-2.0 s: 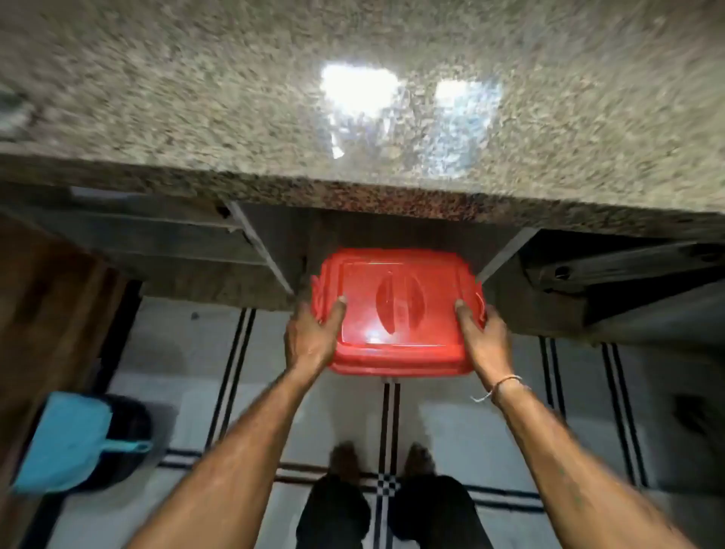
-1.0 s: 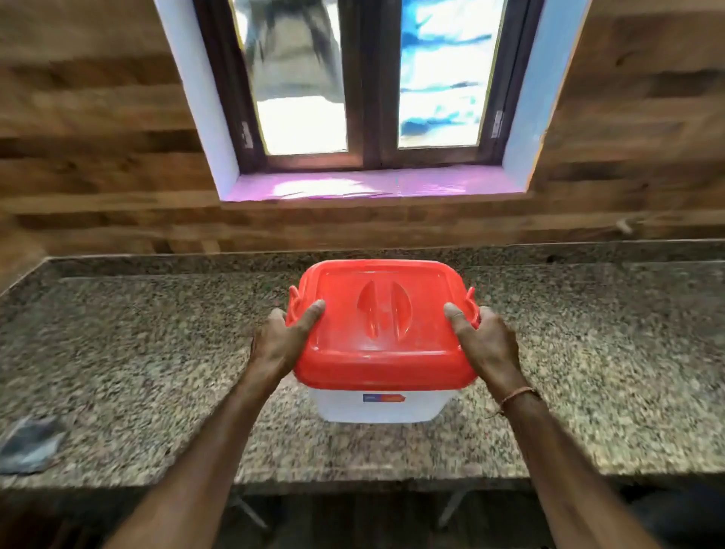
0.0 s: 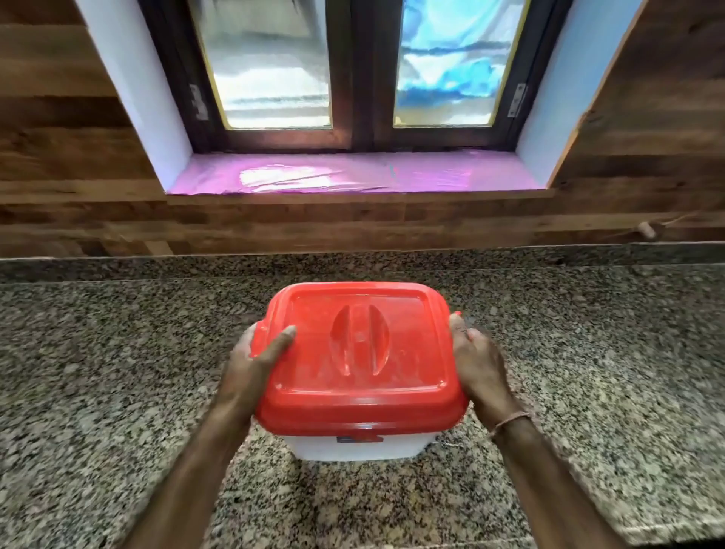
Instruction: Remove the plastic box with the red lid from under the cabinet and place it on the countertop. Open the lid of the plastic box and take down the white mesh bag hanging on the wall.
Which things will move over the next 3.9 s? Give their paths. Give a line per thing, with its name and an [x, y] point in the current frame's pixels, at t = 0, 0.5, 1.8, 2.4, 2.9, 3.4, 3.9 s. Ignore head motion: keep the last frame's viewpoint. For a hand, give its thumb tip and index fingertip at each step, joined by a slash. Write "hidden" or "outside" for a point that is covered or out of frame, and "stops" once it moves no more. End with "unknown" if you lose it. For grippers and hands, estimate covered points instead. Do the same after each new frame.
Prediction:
red plastic lid: [359, 351] [362, 348] [520, 370] [492, 388] [497, 365] stops
left hand: [282, 326]/[283, 327] [289, 329]/[271, 319] [523, 336]/[457, 287] [503, 334]/[457, 287] [368, 332]/[315, 289] outside unknown
right hand: [459, 312]/[447, 344] [465, 322]/[452, 326] [602, 363]/[604, 358] [565, 382]/[586, 376] [443, 272]/[446, 257] outside outside

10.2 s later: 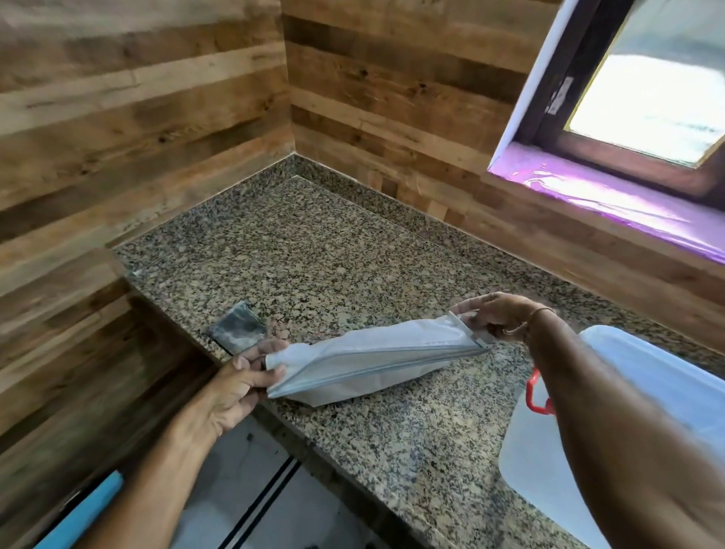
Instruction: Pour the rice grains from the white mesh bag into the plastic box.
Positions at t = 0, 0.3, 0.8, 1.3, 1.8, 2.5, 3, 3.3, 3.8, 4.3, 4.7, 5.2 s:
white mesh zip bag: [372, 360] [363, 344] [363, 348] [359, 360] [376, 327] [702, 348] outside [711, 406] [702, 413] [719, 424] [709, 426] outside
left hand: [286, 377]/[288, 351] [285, 346]/[281, 323] [302, 322]/[311, 346] [312, 356]/[321, 363] [316, 330]/[319, 336] [613, 351]/[603, 317] [668, 372]/[638, 368] [612, 368]/[590, 340] [600, 407]/[621, 346] [647, 360]/[624, 352] [620, 349]/[629, 352] [630, 368]/[650, 372]
right hand: [470, 329]/[451, 318] [463, 310]/[451, 305] [430, 309]/[442, 325] [404, 343]/[414, 340] [435, 312]/[439, 315] outside outside outside outside outside outside outside

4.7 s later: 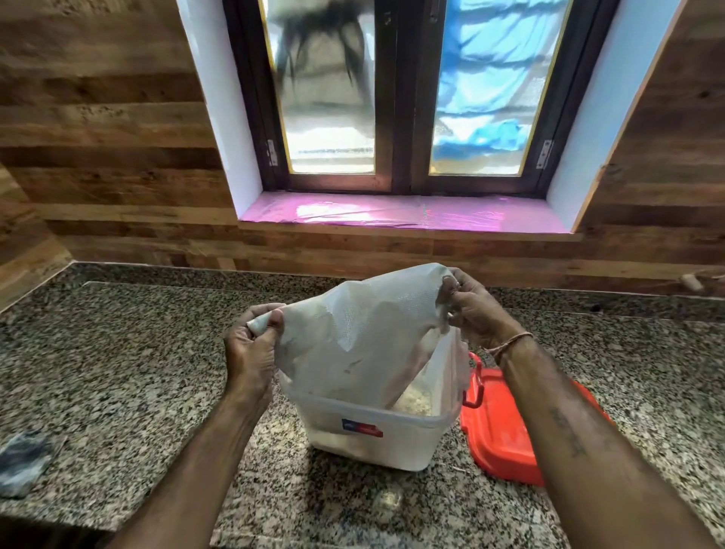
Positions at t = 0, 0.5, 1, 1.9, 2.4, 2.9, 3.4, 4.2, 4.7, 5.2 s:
white mesh zip bag: [358, 335] [362, 350] [361, 352] [377, 362] [377, 351] [375, 353] [372, 353] [377, 351] [381, 354] [378, 358]
left hand: [281, 312]/[283, 311] [289, 321]/[288, 318] [289, 320]/[289, 315] [393, 301]/[372, 310] [365, 287]/[366, 308] [358, 298]/[356, 317] [359, 303]/[352, 322] [393, 280]/[386, 293] [381, 288]/[382, 301] [378, 314]/[357, 331]
right hand: [439, 299]/[434, 283] [412, 306]/[403, 288] [409, 295]/[414, 296] [409, 286]/[411, 283] [423, 283]/[432, 275] [432, 268]/[432, 271] [417, 279]/[419, 270] [414, 241]/[410, 248] [429, 309]/[434, 310] [417, 293]/[422, 261]

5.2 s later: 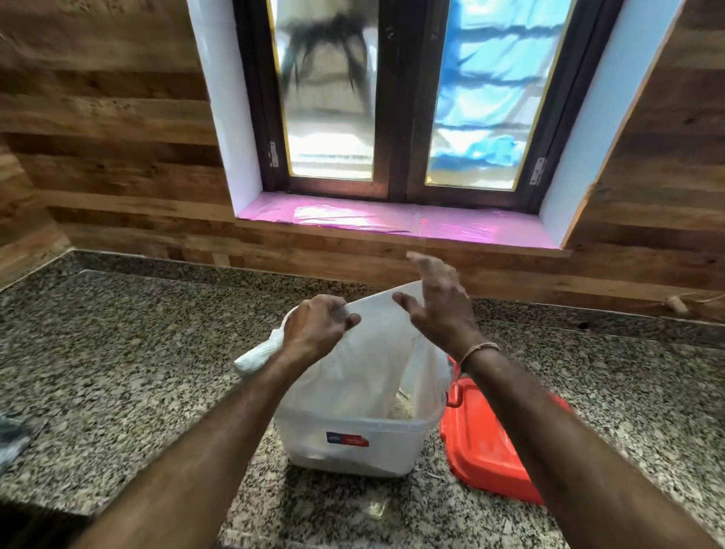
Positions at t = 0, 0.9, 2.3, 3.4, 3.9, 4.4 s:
white mesh zip bag: [357, 357] [350, 351] [354, 342] [351, 339] [361, 337] [352, 338]
left hand: [359, 314]/[338, 329] [318, 296]/[303, 299] [301, 311]/[296, 296] [296, 357]/[289, 354] [290, 363]/[284, 363] [310, 281]/[306, 283]
right hand: [400, 296]/[407, 265] [364, 294]/[379, 300] [405, 305]/[429, 305] [297, 277]/[309, 280] [329, 265]/[334, 268] [306, 266]/[313, 268]

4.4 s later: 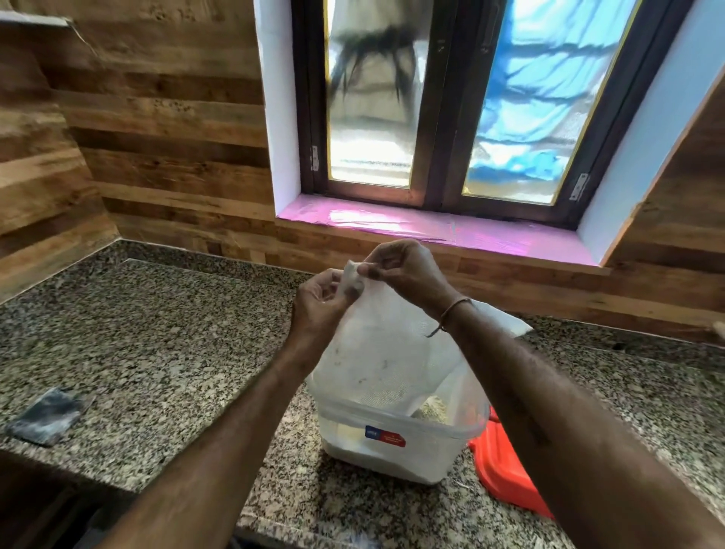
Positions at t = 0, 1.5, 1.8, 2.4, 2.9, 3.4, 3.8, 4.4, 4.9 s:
white mesh zip bag: [399, 340] [389, 322] [385, 322] [394, 302] [344, 283] [216, 334] [216, 368] [224, 370] [224, 370]
left hand: [363, 282]/[357, 283] [337, 326]/[324, 302] [339, 343]/[325, 314] [339, 304]/[325, 289] [282, 280]/[273, 272] [161, 348]/[148, 345] [163, 372]/[144, 375] [195, 336]/[162, 319] [367, 304]/[345, 272]
right hand: [358, 267]/[363, 270] [458, 308]/[459, 297] [442, 332]/[442, 318] [454, 317]/[455, 301] [409, 272]/[406, 274] [265, 300]/[270, 306] [278, 352]/[276, 354] [264, 318]/[286, 311] [408, 302]/[424, 289]

